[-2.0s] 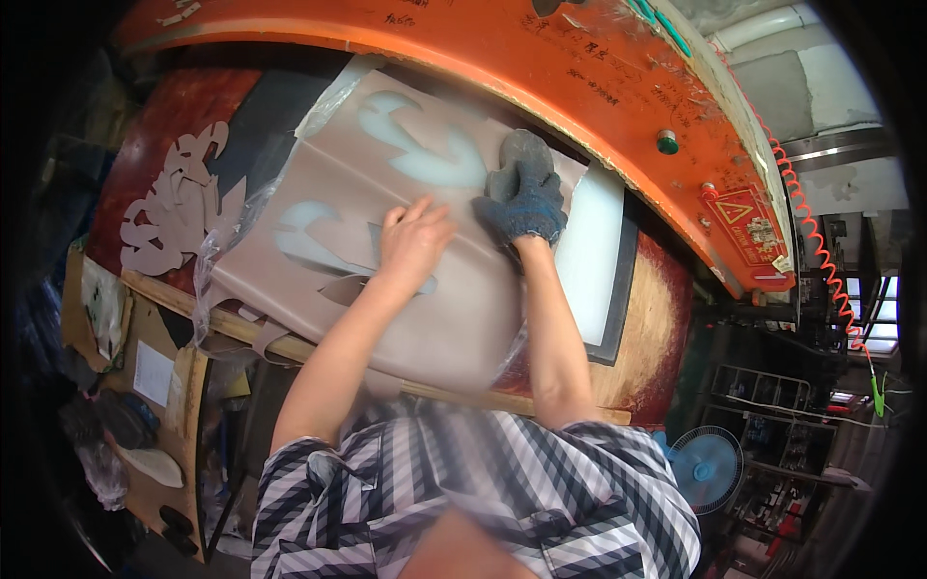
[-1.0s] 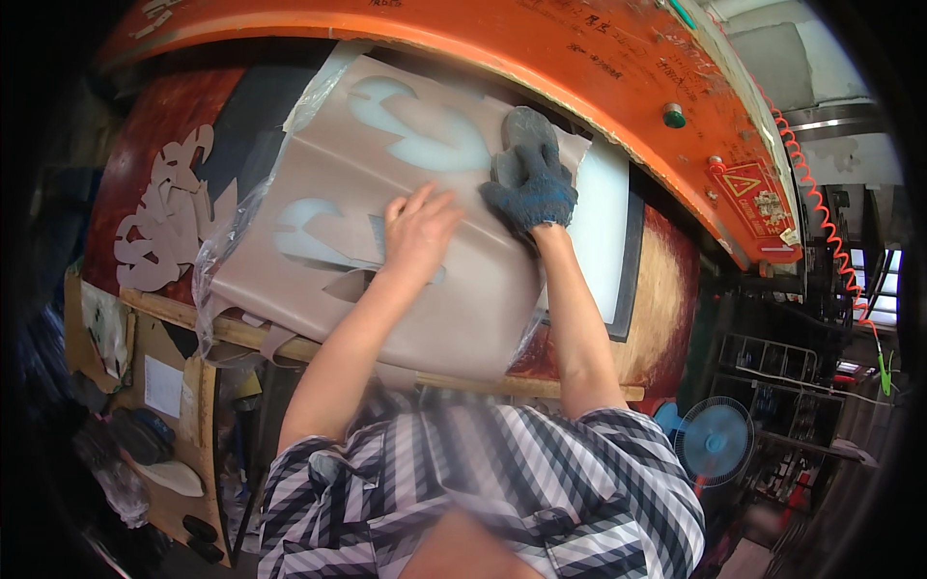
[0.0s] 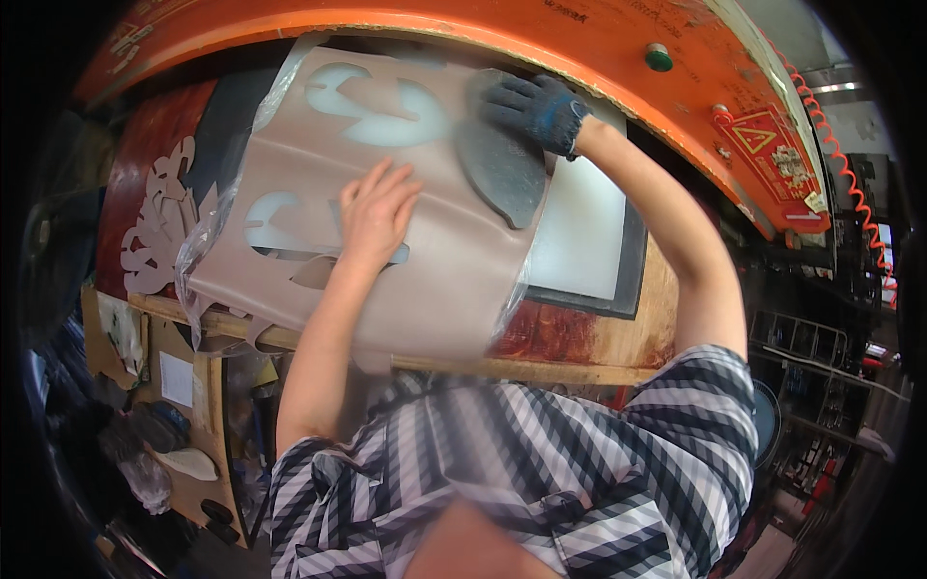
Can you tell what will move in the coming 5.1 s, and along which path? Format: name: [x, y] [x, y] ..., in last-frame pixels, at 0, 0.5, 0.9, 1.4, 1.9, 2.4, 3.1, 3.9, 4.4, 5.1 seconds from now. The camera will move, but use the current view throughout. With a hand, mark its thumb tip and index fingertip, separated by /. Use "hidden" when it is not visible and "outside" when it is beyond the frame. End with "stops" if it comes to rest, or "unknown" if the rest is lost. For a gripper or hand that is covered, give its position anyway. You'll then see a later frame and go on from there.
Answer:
dark metal shoe-shaped cutting die: [500, 151] [507, 154] [526, 172] [502, 182] [468, 139] [462, 137] [446, 144] [459, 118] [455, 120] hidden
large pink leather sheet with cutouts: [380, 203] [380, 203] [380, 203] [380, 203] [380, 203] [380, 203] [367, 195] [369, 188] [369, 187] [366, 172]
worn red wooden sliding table: [384, 232] [384, 232] [384, 232] [384, 232] [384, 232] [384, 232] [384, 232] [384, 232] [363, 214] [395, 210]
left hand: [412, 198]/[416, 187] [413, 201]/[413, 190] [420, 199]/[419, 188] [423, 196]/[422, 185] [428, 193]/[429, 184] [427, 192]/[428, 183] [383, 341]/[375, 323] [385, 338]/[378, 320] [382, 334]/[376, 318] [369, 271]/[363, 256]
right hand: [528, 123]/[490, 107] [534, 124]/[495, 110] [575, 217]/[585, 162] [539, 217]/[570, 173] [489, 146]/[542, 132] [487, 146]/[540, 134] [497, 225]/[543, 197] [472, 140]/[518, 91] [505, 119]/[529, 91] [638, 121]/[624, 128]

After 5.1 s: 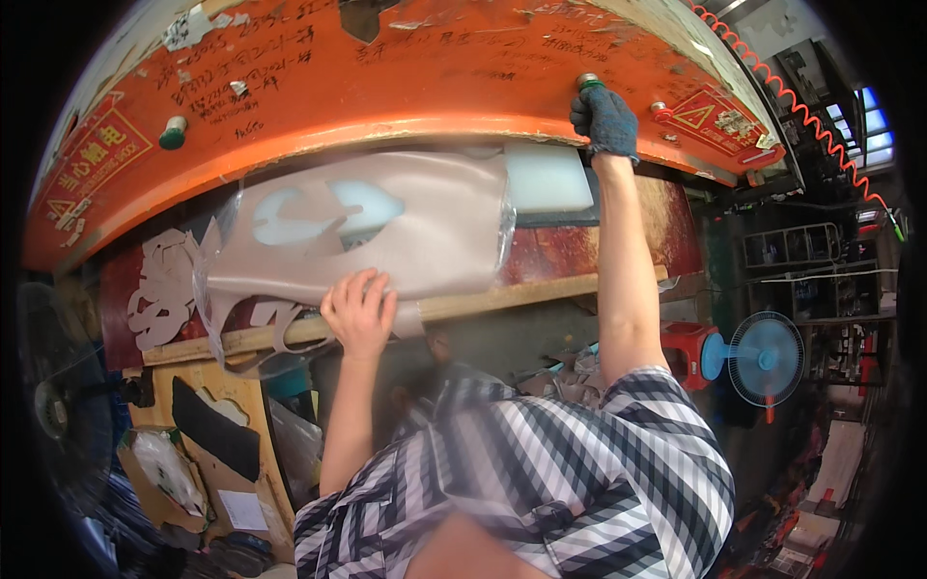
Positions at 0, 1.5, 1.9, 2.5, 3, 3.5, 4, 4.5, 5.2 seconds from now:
dark metal shoe-shaped cutting die: hidden [443, 237] [443, 237] [458, 270] [602, 319] [602, 353] [587, 347] [602, 345] [603, 354]
large pink leather sheet with cutouts: [369, 200] [324, 239] [341, 290] [355, 316] [407, 347] stops
pink leather shoe-upper cutout: hidden hidden hidden hidden [597, 281] [580, 315] [568, 310] [580, 311] [588, 316]
worn red wooden sliding table: [398, 239] [367, 240] [373, 261] [378, 277] [397, 295] stops
left hand: [390, 291]/[382, 276] [370, 318]/[365, 314] [402, 373]/[389, 362] [408, 400]/[405, 397] [447, 402]/[443, 395] [603, 278]/[563, 245] [575, 276]/[549, 249] [571, 344]/[573, 308] [561, 361]/[556, 361]
right hand: [589, 98]/[580, 108] [512, 298]/[524, 297] [510, 276]/[532, 248] [483, 247]/[496, 220] [625, 295]/[593, 281] [598, 340]/[583, 316] [587, 343]/[567, 319] [607, 320]/[583, 304] [610, 318]/[584, 301]

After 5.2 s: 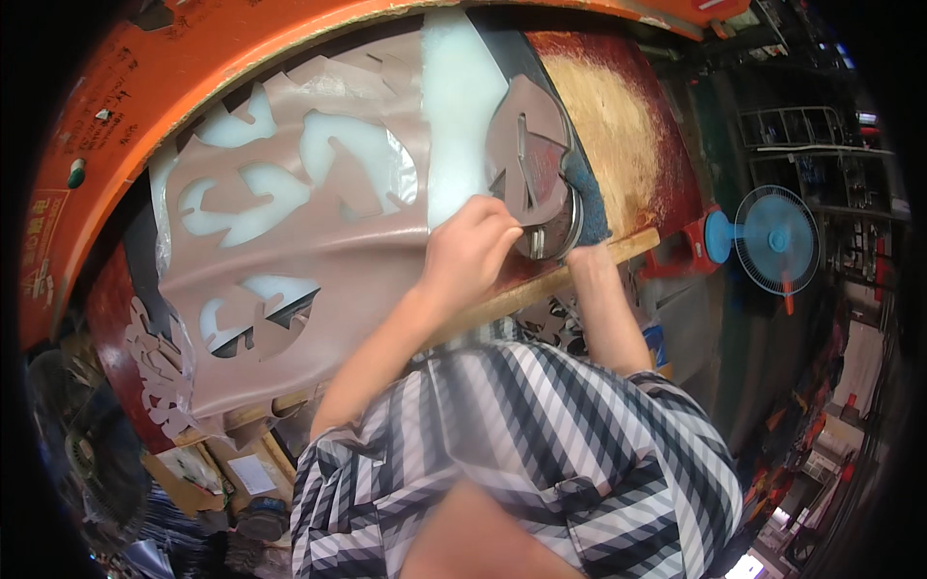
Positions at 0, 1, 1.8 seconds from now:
dark metal shoe-shaped cutting die: [547, 185] [536, 215] [199, 63]
pink leather shoe-upper cutout: [524, 151] [228, 324] [110, 252]
left hand: [503, 220]/[498, 222] [185, 360]/[192, 359] [75, 296]/[81, 281]
right hand: [572, 164]/[535, 153] [522, 152]/[516, 135] [125, 184]/[133, 193]

